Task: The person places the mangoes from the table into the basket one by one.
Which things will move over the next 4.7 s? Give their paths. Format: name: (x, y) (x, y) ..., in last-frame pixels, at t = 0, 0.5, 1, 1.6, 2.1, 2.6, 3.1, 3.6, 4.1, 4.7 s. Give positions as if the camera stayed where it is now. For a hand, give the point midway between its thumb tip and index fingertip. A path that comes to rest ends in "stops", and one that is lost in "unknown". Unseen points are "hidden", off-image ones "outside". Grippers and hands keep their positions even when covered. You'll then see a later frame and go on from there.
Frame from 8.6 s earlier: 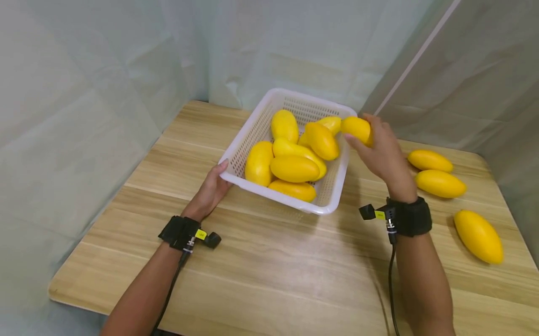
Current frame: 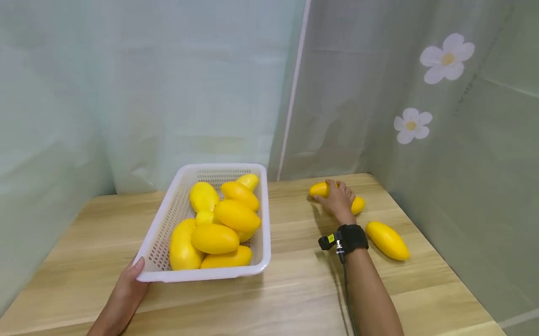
yellow mango: (325, 190) (325, 190) (325, 190) (323, 188) (323, 189) (310, 192) (309, 192) (311, 190) (311, 188) (309, 185)
right hand: (311, 188) (313, 187) (311, 188) (313, 187) (311, 189) (301, 193) (300, 193) (301, 190) stops

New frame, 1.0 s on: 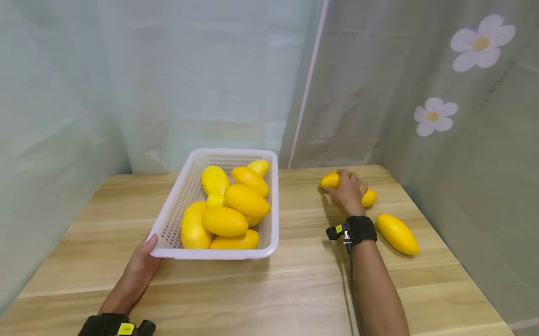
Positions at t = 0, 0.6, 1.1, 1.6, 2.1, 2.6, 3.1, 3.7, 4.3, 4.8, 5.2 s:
yellow mango: (336, 181) (334, 179) (334, 180) (321, 183) (320, 182) (322, 180) (322, 178) (321, 175) (318, 172) (315, 173) (314, 172)
right hand: (322, 179) (325, 178) (322, 179) (311, 183) (311, 183) (312, 180) (312, 178) (312, 176) (309, 173) (305, 173) (304, 173)

